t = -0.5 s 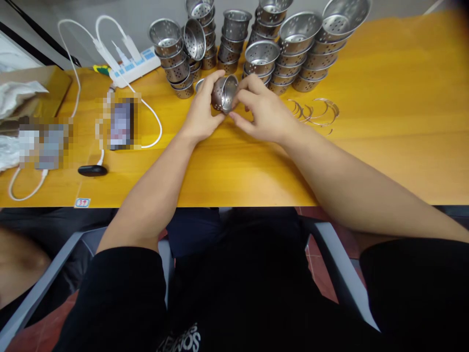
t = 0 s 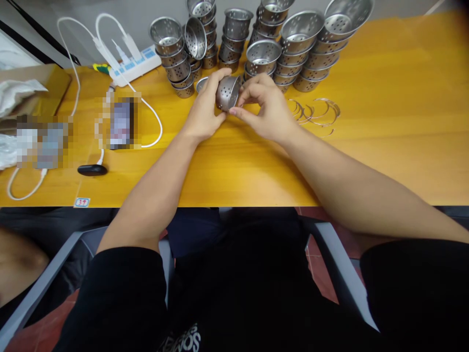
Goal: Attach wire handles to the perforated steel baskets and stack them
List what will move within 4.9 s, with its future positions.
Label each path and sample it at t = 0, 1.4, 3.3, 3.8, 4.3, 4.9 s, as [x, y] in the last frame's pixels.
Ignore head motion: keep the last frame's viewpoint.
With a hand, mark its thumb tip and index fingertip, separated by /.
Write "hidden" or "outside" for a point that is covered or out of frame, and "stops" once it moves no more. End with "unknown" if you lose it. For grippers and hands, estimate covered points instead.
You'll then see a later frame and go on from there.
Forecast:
perforated steel basket: [228, 93] [235, 85] [286, 37] [326, 21] stops
stack of steel baskets: [260, 66] [260, 66] [278, 68] [310, 53] [306, 57] [306, 57]
perforated steel basket: [202, 86] [202, 86] [202, 86] [202, 86] [211, 92] [224, 105]
left hand: [226, 115]/[234, 73] [242, 105]/[235, 69] [230, 106]/[226, 83] [230, 104]/[223, 82] [226, 108]/[217, 84] [224, 122]/[222, 99]
right hand: [224, 113]/[233, 110] [231, 109]/[240, 105] [239, 90]/[240, 66] [273, 71]/[281, 55] [264, 88]/[261, 80] [279, 114]/[272, 116]

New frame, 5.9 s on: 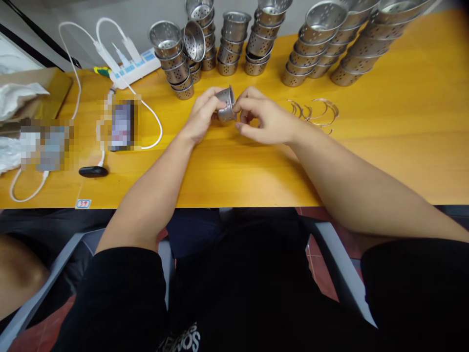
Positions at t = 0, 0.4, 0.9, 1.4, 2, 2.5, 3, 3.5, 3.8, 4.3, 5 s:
perforated steel basket: [236, 24] [236, 24] [236, 24] [236, 24] [236, 24] [236, 24] [227, 26] [227, 16] [220, 54] [238, 93] [231, 96]
perforated steel basket: [232, 44] [232, 44] [232, 44] [232, 44] [232, 44] [232, 44] [232, 44] [224, 38] [213, 80] [226, 109] [216, 106]
left hand: [227, 100]/[226, 99] [233, 107]/[229, 95] [232, 117]/[234, 97] [227, 117]/[221, 91] [216, 114]/[212, 89] [222, 112]/[220, 92] [221, 112]/[220, 94] [222, 111]/[216, 86] [229, 102]/[210, 49] [241, 119]/[241, 80] [244, 113]/[235, 88]
right hand: [226, 133]/[227, 122] [233, 120]/[231, 116] [237, 121]/[235, 117] [243, 124]/[250, 120] [265, 117]/[265, 114] [258, 89]/[248, 84] [241, 60]/[230, 14] [236, 38]/[226, 27] [226, 85]/[216, 84] [224, 120]/[219, 113] [236, 116]/[229, 101]

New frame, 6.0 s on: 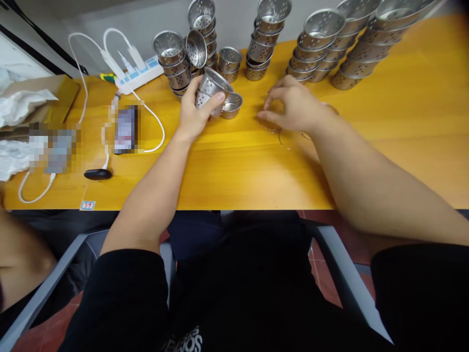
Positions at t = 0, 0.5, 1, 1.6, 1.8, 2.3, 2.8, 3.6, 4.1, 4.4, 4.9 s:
perforated steel basket: [215, 86] [232, 95] [253, 81] [243, 99] [244, 96] stops
perforated steel basket: [206, 102] [215, 112] [218, 115] [221, 119] [222, 119] [225, 110] [231, 113] [230, 112] [231, 108] [220, 90] [210, 92]
curved wire handle: hidden hidden hidden hidden hidden hidden [235, 115] [241, 112] [244, 106] [265, 88] hidden
left hand: [221, 103]/[223, 76] [230, 115]/[227, 87] unknown
right hand: [249, 117]/[262, 111] [240, 110]/[232, 95] [244, 96]/[240, 96] [235, 114]/[233, 115] [237, 111]/[233, 112] [237, 109]/[230, 98] [234, 136]/[224, 125] [240, 136]/[243, 123] [244, 119]/[250, 112] [269, 79]/[272, 87] [254, 105]/[259, 93]

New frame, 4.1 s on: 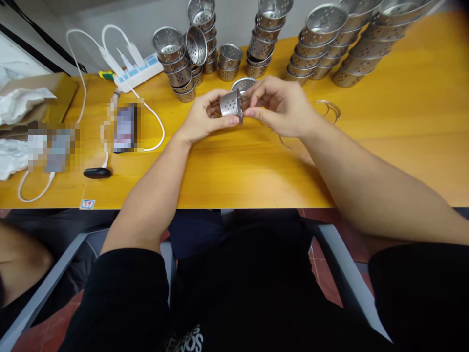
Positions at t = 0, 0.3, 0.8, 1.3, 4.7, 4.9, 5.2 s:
perforated steel basket: [241, 109] [241, 109] [241, 109] [241, 109] hidden [221, 108] [226, 100]
perforated steel basket: [245, 88] [245, 88] [245, 88] [254, 70] hidden [219, 83] [226, 71]
perforated steel basket: [232, 106] [220, 88] [210, 90] [208, 86] hidden [220, 100] [226, 90]
perforated steel basket: [230, 57] [230, 57] [230, 57] [230, 57] [247, 79] [260, 82] [270, 75]
perforated steel basket: [228, 73] [228, 73] [228, 73] [228, 73] [241, 96] [252, 98] [259, 96]
curved wire handle: [245, 104] [266, 85] hidden hidden hidden hidden hidden
left hand: [235, 128]/[234, 101] [223, 95]/[221, 87] [220, 87]/[210, 82] [218, 93]/[212, 75] unknown
right hand: [244, 116]/[251, 110] [270, 76]/[273, 85] [254, 103]/[260, 90] [253, 90]/[253, 83] [244, 102]/[243, 101] [258, 107]/[256, 103] [260, 105]/[268, 99]

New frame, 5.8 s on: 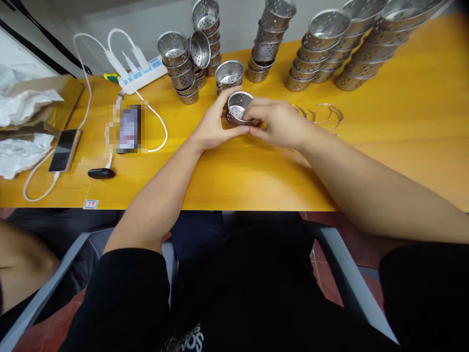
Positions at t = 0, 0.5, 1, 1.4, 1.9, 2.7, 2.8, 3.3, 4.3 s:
perforated steel basket: [240, 107] [241, 108] [240, 107] [241, 106] [236, 104] [208, 78] [201, 82] [205, 82] [225, 86]
perforated steel basket: hidden hidden hidden hidden [251, 110] [251, 110] [251, 110] [251, 110] [230, 112]
curved wire handle: hidden [249, 102] [244, 98] [255, 92] [249, 102] hidden hidden hidden hidden
left hand: [250, 130]/[243, 91] [245, 128]/[244, 91] [246, 128]/[244, 91] [250, 119]/[243, 92] [237, 112]/[238, 93] [212, 81]/[202, 77] [212, 85]/[197, 73] [219, 87]/[207, 66] [210, 75]/[236, 92]
right hand: [235, 136]/[241, 130] [240, 103]/[249, 106] [237, 116]/[246, 115] [243, 106]/[247, 89] [239, 129]/[248, 117] [263, 109]/[267, 106] [264, 110]/[268, 107] [268, 112]/[270, 110] [225, 135]/[229, 131]

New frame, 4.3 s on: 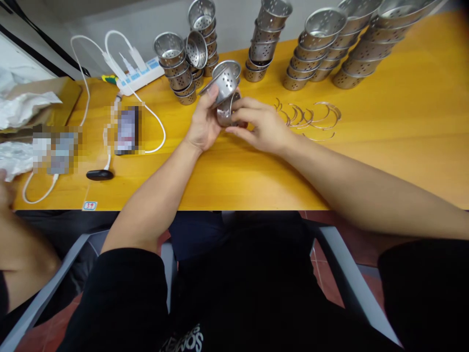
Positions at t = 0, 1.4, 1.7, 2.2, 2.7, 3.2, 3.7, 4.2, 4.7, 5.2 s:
perforated steel basket: [227, 102] [227, 102] [227, 102] [227, 102] [239, 117] stops
perforated steel basket: [227, 69] [227, 69] [227, 69] [227, 69] [243, 93] [239, 94] [239, 94] hidden hidden hidden
perforated steel basket: [227, 93] [227, 93] [227, 93] [227, 93] [241, 109] [239, 109] [237, 109] [237, 109] hidden hidden
perforated steel basket: [222, 86] [197, 84] [193, 84] [200, 84] [206, 83] [204, 72] [204, 82] [208, 74] [239, 74] [239, 72]
perforated steel basket: [227, 111] [211, 113] [206, 112] [209, 115] [212, 118] [217, 111] [249, 74] [239, 85] [237, 96] [237, 96]
left hand: [207, 75]/[233, 92] [190, 53]/[206, 86] [187, 52]/[200, 81] unknown
right hand: [223, 135]/[227, 131] [227, 140]/[232, 131] [245, 126]/[258, 114] [241, 118]/[240, 86] [239, 120]/[245, 64] [220, 139]/[215, 123] [243, 91]/[232, 90] [236, 100]/[222, 103] [232, 105]/[225, 71] [235, 94]/[229, 86]

